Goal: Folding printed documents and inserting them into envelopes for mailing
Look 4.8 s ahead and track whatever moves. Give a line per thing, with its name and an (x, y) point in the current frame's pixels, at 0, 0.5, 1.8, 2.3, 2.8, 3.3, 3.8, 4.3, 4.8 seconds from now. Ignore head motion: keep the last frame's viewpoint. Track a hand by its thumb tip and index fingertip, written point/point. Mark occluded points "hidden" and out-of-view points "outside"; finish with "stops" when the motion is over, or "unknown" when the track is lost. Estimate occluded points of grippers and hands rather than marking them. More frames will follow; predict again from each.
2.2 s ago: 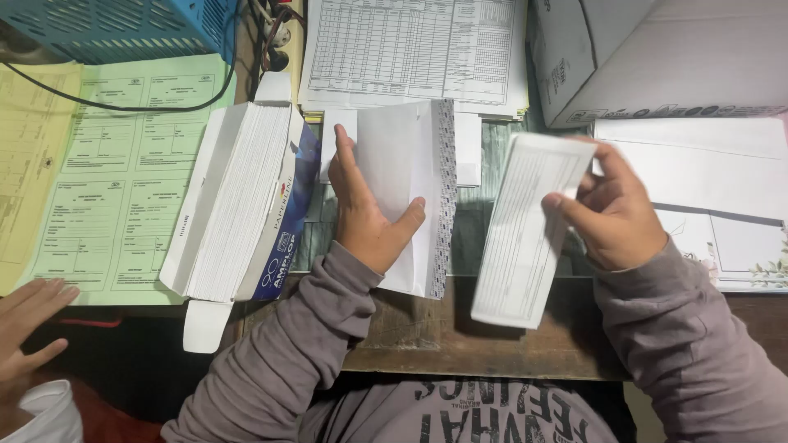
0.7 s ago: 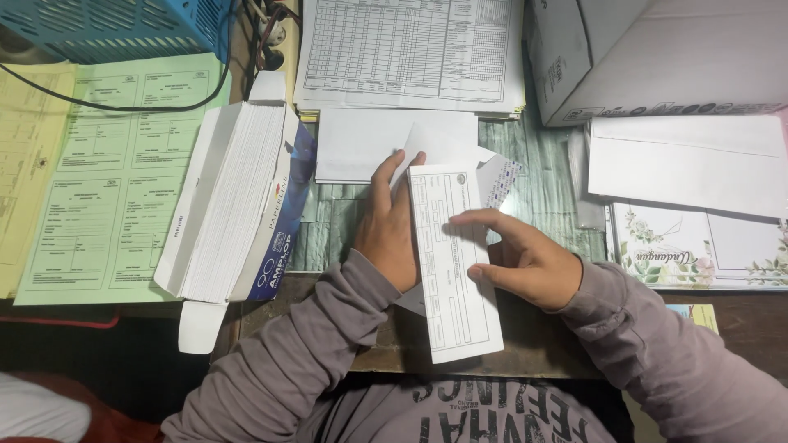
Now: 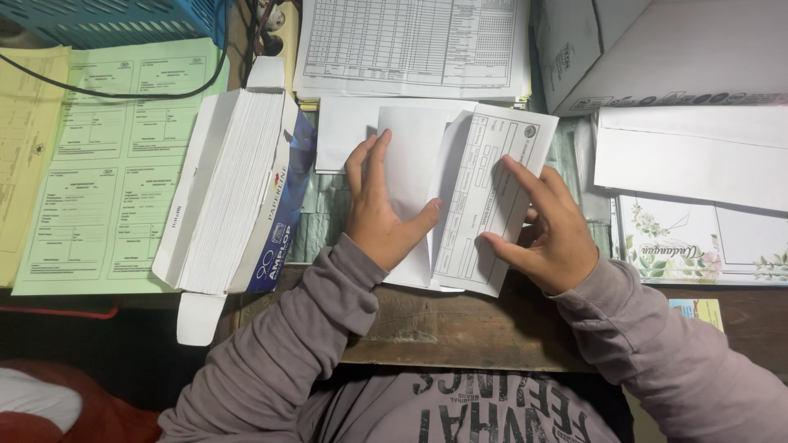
white envelope with patterned flap: (419, 187) (422, 187) (457, 195) (461, 207) (472, 224) (453, 212) (471, 142) (408, 137) (396, 147)
folded printed form with logo: (495, 201) (491, 213) (502, 217) (496, 207) hidden hidden hidden hidden hidden
left hand: (435, 203)/(389, 133) (442, 206)/(390, 130) (479, 253)/(393, 133) (424, 198)/(404, 140) (453, 226)/(422, 153) (441, 210)/(406, 146) (462, 238)/(436, 153) (374, 168)/(387, 162) (397, 182)/(400, 164)
right hand: (487, 235)/(509, 158) (491, 227)/(506, 164) (502, 219)/(511, 179) (507, 216)/(526, 172) (494, 219)/(500, 200) (549, 172)/(512, 210) (501, 228)/(480, 167) (494, 223)/(462, 187) (508, 141)/(497, 123)

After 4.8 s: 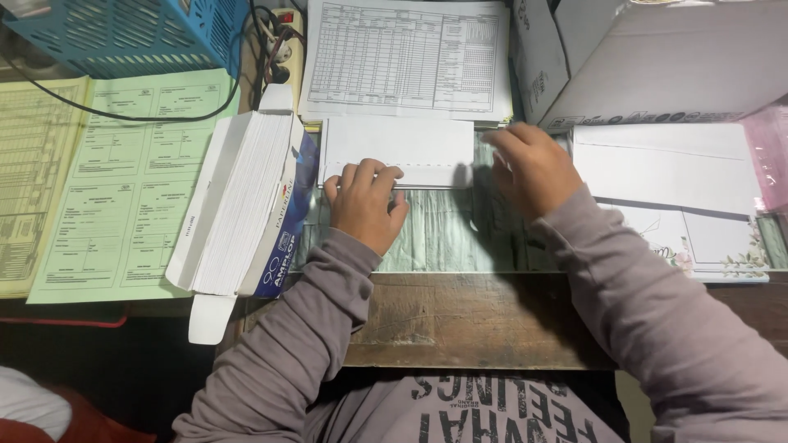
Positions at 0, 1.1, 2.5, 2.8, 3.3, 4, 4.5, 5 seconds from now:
white sheet printed with a table: (408, 59) (393, 66) (486, 213) (473, 237) (467, 252) (447, 254) (437, 260) (437, 262)
left hand: (395, 194)/(398, 178) (421, 216)/(428, 191) (352, 176)/(338, 139) (363, 213)/(354, 163) (461, 286)/(463, 222) (455, 307)/(467, 223) (478, 295)/(473, 220) (483, 319)/(470, 222)
right hand: (495, 156)/(484, 140) (488, 79)/(485, 69) (612, 200)/(639, 112) (570, 234)/(590, 142) (558, 258)/(562, 169) (524, 263)/(501, 238) (508, 288)/(496, 260) (488, 295)/(491, 215)

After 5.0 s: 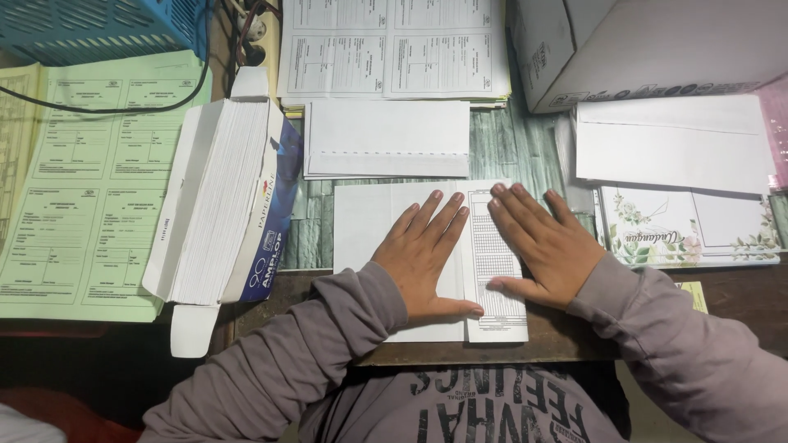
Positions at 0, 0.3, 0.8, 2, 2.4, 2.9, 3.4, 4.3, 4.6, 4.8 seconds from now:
white sheet printed with a table: (432, 262) (429, 261) (433, 262) (436, 262) (459, 233) (484, 246) (474, 267) (456, 269) stops
left hand: (483, 317)/(466, 212) (480, 310)/(466, 209) (483, 314)/(475, 213) (485, 315)/(468, 203) (370, 231)/(340, 136) (449, 285)/(456, 228) (469, 313)/(485, 259) (472, 336)/(469, 218) (471, 355)/(472, 214) (472, 356)/(474, 212)
right hand: (487, 288)/(488, 204) (527, 420)/(489, 317) (492, 270)/(492, 193) (505, 262)/(544, 181) (565, 249)/(564, 229) (559, 282)/(550, 280) (541, 269)/(510, 252) (499, 273)/(490, 212) (486, 281)/(492, 205) (495, 275)/(518, 190)

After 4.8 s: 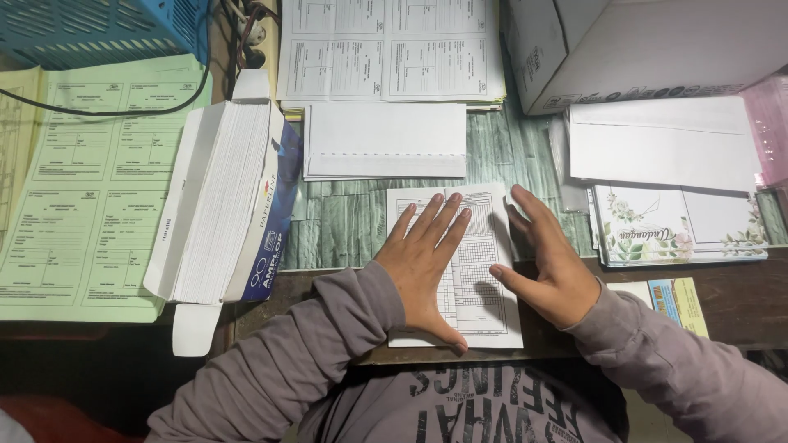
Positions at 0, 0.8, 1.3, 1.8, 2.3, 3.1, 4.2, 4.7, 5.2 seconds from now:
white sheet printed with a table: (454, 267) (469, 256) (467, 259) (478, 261) (484, 258) (481, 264) (485, 274) (487, 267) (491, 268)
left hand: (470, 352)/(470, 211) (373, 186)/(422, 210) (420, 223)/(413, 226) (456, 254)/(467, 243) (472, 270)/(474, 233) (461, 344)/(460, 214) (480, 318)/(465, 214) (476, 431)/(420, 404) (479, 277)/(484, 254)
right hand: (492, 273)/(512, 189) (521, 269)/(522, 263) (501, 275)/(482, 253) (492, 281)/(483, 252) (526, 236)/(523, 219) (482, 296)/(475, 221) (488, 299)/(478, 223) (487, 296)/(479, 220) (609, 192)/(609, 159)

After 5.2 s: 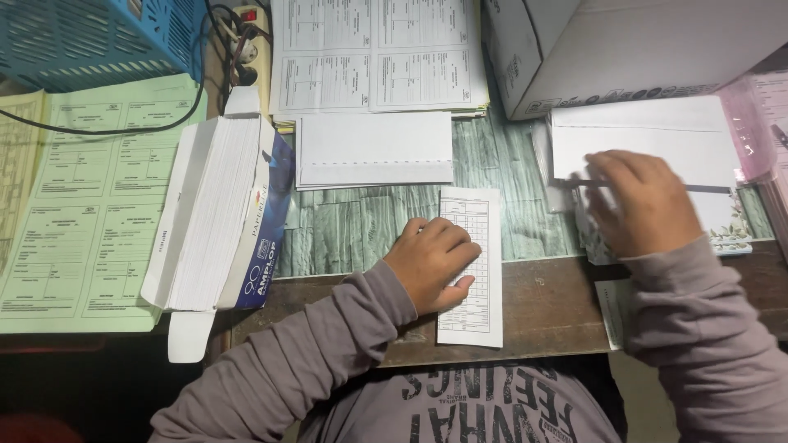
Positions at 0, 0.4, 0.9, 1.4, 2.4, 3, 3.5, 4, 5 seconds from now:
white sheet printed with a table: (470, 267) (462, 265) (456, 264) (460, 298) stops
white envelope with patterned flap: (642, 139) (644, 139) (560, 148) (454, 195) (473, 232) (473, 182) (456, 166) (460, 191) (451, 195)
left hand: (466, 278)/(470, 255) (472, 274)/(479, 262) (484, 274)/(490, 232) (477, 230)/(453, 262) (486, 238)/(469, 231) (431, 209)/(440, 177) (414, 200)/(404, 152) (461, 249)/(407, 149) (414, 218)/(397, 145)
right hand: (588, 192)/(586, 159) (615, 193)/(609, 158) (592, 182)/(590, 160) (471, 209)/(461, 180) (492, 259)/(479, 212) (515, 190)/(497, 166) (473, 197)/(474, 177) (451, 231)/(451, 215) (460, 221)/(452, 213)

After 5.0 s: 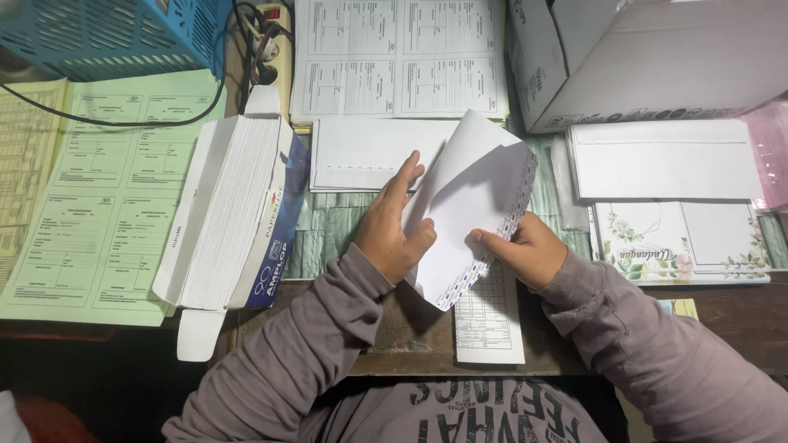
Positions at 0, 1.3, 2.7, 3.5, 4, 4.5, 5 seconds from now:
white sheet printed with a table: (489, 314) (489, 314) (428, 218) (438, 213) (461, 220) stops
white envelope with patterned flap: (468, 209) (430, 183) (434, 129) (444, 147) (460, 145) (477, 147) (471, 147)
left hand: (430, 230)/(416, 155) (422, 218)/(380, 141) (437, 206)/(380, 126) (402, 180)/(372, 129) (397, 210)/(371, 159) (399, 224)/(373, 168) (439, 237)/(406, 159)
right hand: (475, 235)/(466, 226) (491, 241)/(485, 199) (493, 273)/(503, 255) (510, 305)/(475, 251) (489, 265)/(490, 220) (467, 312)/(479, 210) (476, 280)/(477, 195)

